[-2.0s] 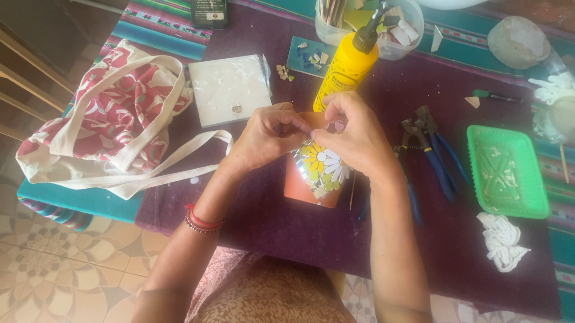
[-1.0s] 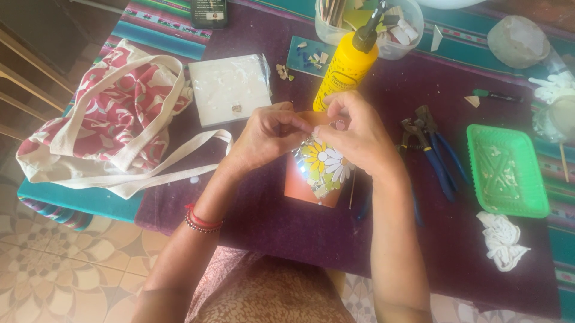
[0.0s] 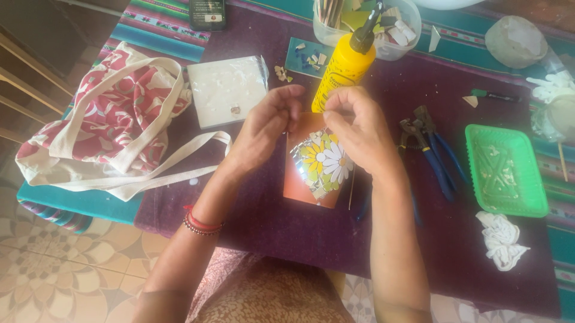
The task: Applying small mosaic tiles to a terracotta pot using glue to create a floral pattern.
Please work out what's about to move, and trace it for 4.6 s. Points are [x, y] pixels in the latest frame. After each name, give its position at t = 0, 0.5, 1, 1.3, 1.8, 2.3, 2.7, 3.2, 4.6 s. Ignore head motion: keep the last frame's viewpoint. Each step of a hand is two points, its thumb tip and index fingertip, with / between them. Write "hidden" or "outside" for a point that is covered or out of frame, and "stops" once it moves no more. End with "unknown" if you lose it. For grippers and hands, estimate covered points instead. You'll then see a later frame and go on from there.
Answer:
left hand: [280, 119]/[301, 93] [297, 106]/[306, 93] [318, 108]/[320, 104] [323, 113]/[323, 105] [322, 113]/[324, 106] [322, 116]/[319, 107] [318, 110]/[318, 106] [316, 110]/[316, 108] [320, 112]/[314, 113]
right hand: [325, 114]/[327, 110] [327, 105]/[322, 107] [323, 106]/[322, 106] [322, 107]/[322, 110] [324, 104]/[320, 110] [324, 111]/[320, 108] [321, 112]/[321, 108] [323, 104]/[319, 107] [331, 102]/[331, 104]

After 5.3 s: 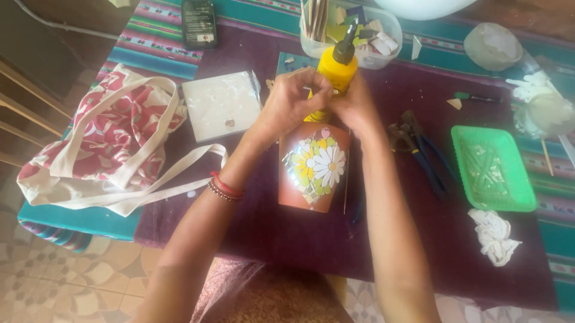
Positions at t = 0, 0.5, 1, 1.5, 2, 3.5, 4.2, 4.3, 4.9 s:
yellow glue bottle: [334, 74] [333, 62] [349, 54] [368, 57] [386, 57] [327, 53] [322, 55] [324, 53] [362, 60]
small mirror mosaic tile: [336, 92] [337, 95] [316, 73] [342, 117] [281, 134] [285, 147] stops
left hand: [329, 89]/[328, 93] [331, 94]/[328, 96] [310, 73]/[311, 73] [334, 117]/[334, 117] [275, 136]/[276, 140] [282, 149]/[280, 153] stops
right hand: [311, 90]/[319, 67] [325, 73]/[338, 62] [361, 59]/[365, 29] [373, 84]/[350, 45] [341, 78]/[376, 36] [298, 83]/[339, 24] [292, 90]/[335, 28] [293, 90]/[338, 27] [340, 85]/[385, 30]

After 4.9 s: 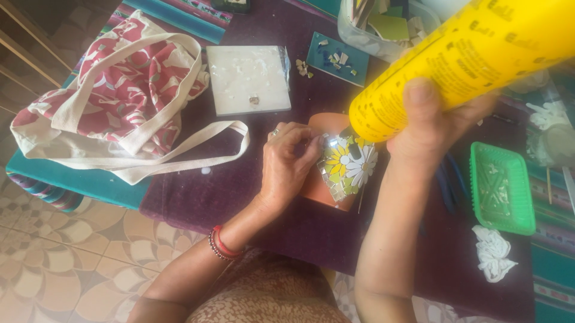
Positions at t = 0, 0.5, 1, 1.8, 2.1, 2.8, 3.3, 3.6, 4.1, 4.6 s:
yellow glue bottle: [463, 63] [483, 80] [495, 82] [494, 77] [496, 75] [502, 75] [496, 70] [458, 69] [406, 81] [391, 84]
left hand: [320, 139]/[315, 143] [325, 141]/[321, 143] [330, 142]/[328, 143] [325, 143]/[329, 140] [325, 143]/[331, 138] [334, 146]/[334, 138] [334, 145]/[332, 140] [335, 145]/[333, 140] stops
right hand: [423, 85]/[499, 35] [494, 82]/[538, 47] [545, 79]/[532, 43] [542, 70]/[532, 40] [547, 71]/[527, 41] [554, 68]/[524, 44] [547, 54]/[524, 38] [503, 56]/[473, 42] [442, 65]/[422, 51] [427, 68]/[404, 56]

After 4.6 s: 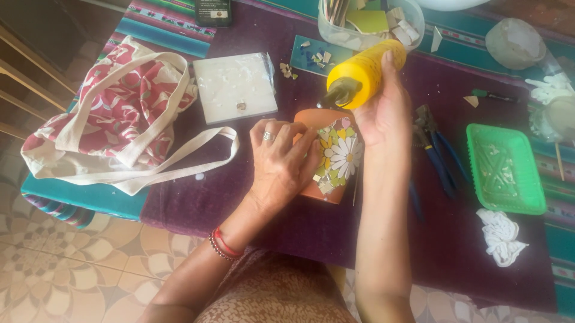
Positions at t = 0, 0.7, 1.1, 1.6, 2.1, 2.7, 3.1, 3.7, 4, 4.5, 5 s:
left hand: [312, 136]/[313, 135] [307, 136]/[310, 134] [307, 134]/[309, 136] [316, 130]/[312, 138] [315, 130]/[309, 138] [315, 128]/[312, 134] [303, 121]/[309, 145] [310, 129]/[315, 134] [322, 141]/[322, 137] [322, 138]/[321, 133] [294, 144]/[312, 136]

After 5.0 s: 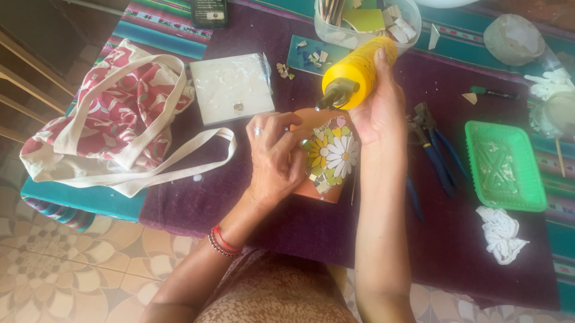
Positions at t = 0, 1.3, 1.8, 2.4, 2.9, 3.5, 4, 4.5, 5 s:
yellow glue bottle: [358, 73] [358, 73] [357, 73] [357, 73] [356, 72] [338, 57] [338, 68] [334, 69] [334, 69]
left hand: [290, 144]/[307, 135] [297, 144]/[311, 131] [295, 143]/[308, 129] [292, 146]/[300, 136] [330, 124]/[318, 65] [355, 61]/[335, 32] [353, 85]/[344, 51] [281, 136]/[285, 113] [314, 188]/[270, 142]
right hand: [385, 51]/[368, 45] [385, 52]/[366, 45] [383, 52]/[366, 46] [383, 51]/[365, 47] [388, 47]/[366, 39] [347, 64]/[355, 37] [337, 80]/[347, 57] [367, 106]/[357, 95] [318, 150]/[306, 125]

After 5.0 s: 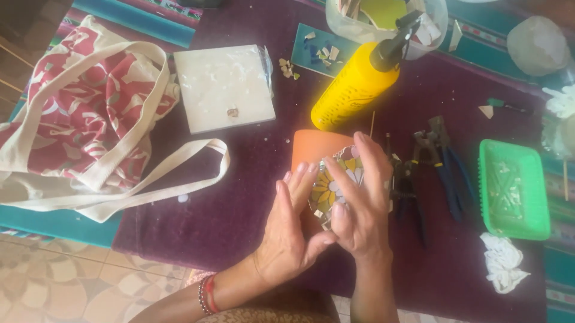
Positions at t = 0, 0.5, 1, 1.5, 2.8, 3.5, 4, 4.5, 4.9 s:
left hand: [332, 239]/[283, 185] [337, 256]/[276, 180] [340, 258]/[284, 180] [340, 257]/[287, 180] [341, 255]/[283, 172] [342, 253]/[285, 170] [343, 252]/[287, 172] [345, 251]/[291, 173] [348, 253]/[295, 173]
right hand: [344, 202]/[327, 162] [346, 196]/[331, 160] [350, 197]/[334, 159] [350, 197]/[339, 159] [353, 193]/[341, 162] [350, 190]/[337, 161] [350, 189]/[336, 161] [350, 190]/[340, 161] [358, 192]/[363, 155]

